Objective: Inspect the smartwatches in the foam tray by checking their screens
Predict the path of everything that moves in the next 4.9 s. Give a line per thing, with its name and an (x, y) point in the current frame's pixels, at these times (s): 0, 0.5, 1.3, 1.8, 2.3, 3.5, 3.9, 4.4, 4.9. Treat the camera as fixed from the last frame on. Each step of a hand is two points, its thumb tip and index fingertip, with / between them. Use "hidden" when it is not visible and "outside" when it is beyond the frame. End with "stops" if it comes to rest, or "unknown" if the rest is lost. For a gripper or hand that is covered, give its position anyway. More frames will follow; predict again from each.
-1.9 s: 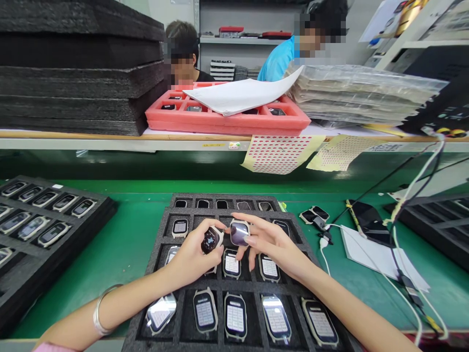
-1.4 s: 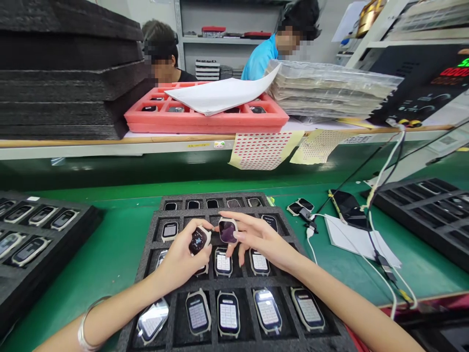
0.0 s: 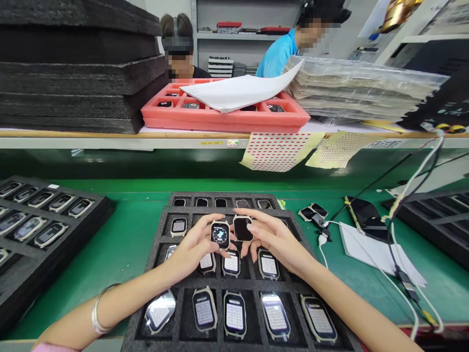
silver-cased smartwatch: (220, 235) (221, 237) (226, 257) (225, 253) (227, 255) (229, 256) (229, 255) (226, 247) (226, 244)
silver-cased smartwatch: (243, 229) (243, 227) hidden hidden hidden hidden hidden (221, 221) (232, 216)
left hand: (220, 245)/(225, 217) (221, 243)/(228, 219) (241, 285)/(239, 237) (240, 277)/(236, 232) (242, 278)/(236, 236) (240, 274)/(238, 237) (240, 276)/(238, 235) (231, 256)/(232, 227) (228, 250)/(231, 222)
right hand: (247, 225)/(235, 209) (247, 223)/(235, 208) (237, 272)/(219, 252) (234, 265)/(213, 245) (237, 268)/(216, 247) (239, 269)/(217, 244) (239, 267)/(218, 245) (236, 266)/(217, 241) (228, 249)/(219, 234)

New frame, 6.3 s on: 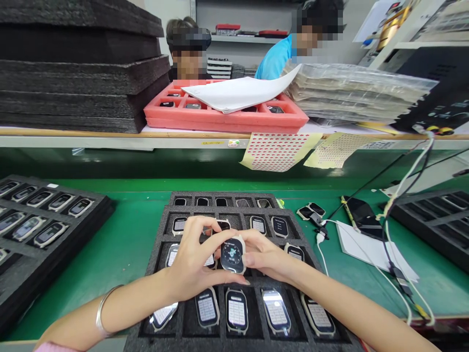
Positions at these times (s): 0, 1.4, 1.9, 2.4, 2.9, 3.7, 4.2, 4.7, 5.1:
silver-cased smartwatch: (233, 255) (233, 255) (234, 255) (233, 253) (233, 252) (228, 242) stops
silver-cased smartwatch: (224, 226) (225, 224) (225, 225) (225, 224) (225, 224) (228, 218) (237, 214) stops
left hand: (245, 274)/(237, 231) (243, 270)/(237, 233) (243, 270)/(237, 235) (241, 268)/(236, 234) (240, 266)/(236, 233) (231, 249)/(234, 223) stops
right hand: (243, 262)/(223, 247) (241, 262)/(222, 247) (240, 261)/(221, 247) (239, 260)/(222, 246) (239, 260)/(221, 244) (239, 244)/(221, 236) (232, 238)/(225, 231) (229, 242)/(225, 234) (235, 228)/(228, 235)

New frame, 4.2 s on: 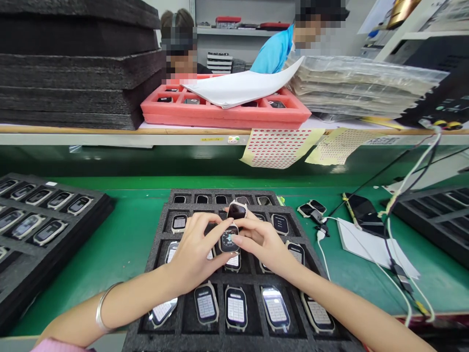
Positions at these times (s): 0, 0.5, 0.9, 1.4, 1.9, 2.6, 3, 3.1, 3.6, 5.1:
silver-cased smartwatch: (229, 240) (230, 240) (230, 240) (208, 221) (206, 222) stops
silver-cased smartwatch: (237, 211) (237, 212) (237, 212) (254, 202) (278, 246) (281, 260) (270, 260) (270, 260) (270, 260) (269, 265)
sheet of red stickers: (280, 148) (280, 148) (280, 148) (280, 148) (280, 148) (279, 156) (286, 159) (289, 159) (286, 156) (281, 152)
left hand: (228, 247)/(233, 219) (229, 248)/(235, 223) (230, 248)/(235, 222) (213, 231)/(213, 211) (269, 271)/(274, 206) (265, 175)/(255, 163) (278, 180)/(272, 175) (279, 182)/(274, 178) (280, 182)/(275, 176) (273, 274)/(268, 258)
right hand: (231, 236)/(225, 229) (229, 239)/(224, 231) (234, 226)/(227, 233) (253, 212)/(256, 181) (296, 247)/(270, 216) (283, 277)/(272, 240) (282, 219)/(275, 208) (280, 190)/(275, 183) (275, 173)/(268, 172) (323, 219)/(317, 220)

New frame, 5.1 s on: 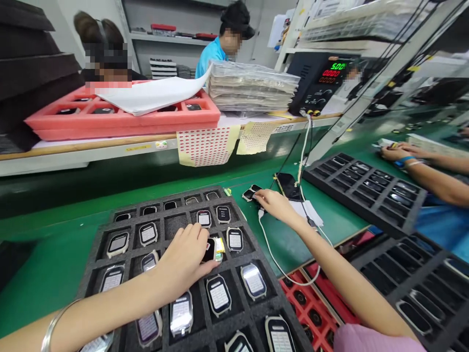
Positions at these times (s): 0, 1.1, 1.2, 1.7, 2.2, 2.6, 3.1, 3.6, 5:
silver-cased smartwatch: (210, 250) (193, 262) (193, 260) (192, 262) (193, 261) (193, 261) (193, 262) (193, 262) (44, 42)
light green pen: (237, 205) (257, 244) (247, 250) (231, 242) (232, 240) (231, 238) (262, 288) (272, 298) (178, 107)
small red sticker: (207, 245) (196, 258) (196, 257) (195, 257) (196, 257) (196, 257) (196, 258) (197, 258) hidden
left hand: (214, 257)/(210, 245) (195, 275)/(203, 248) (196, 277)/(202, 249) (195, 277)/(200, 251) (195, 276)/(200, 251) (195, 276)/(200, 250) (194, 277)/(201, 250) (195, 276)/(200, 251) (58, 51)/(52, 44)
right hand: (257, 196)/(254, 198) (220, 235)/(219, 232) (205, 250)/(203, 245) (197, 251)/(200, 258) (196, 250)/(201, 259) (196, 250)/(201, 259) (229, 270)/(216, 253) (241, 295)/(221, 254) (170, 84)/(160, 83)

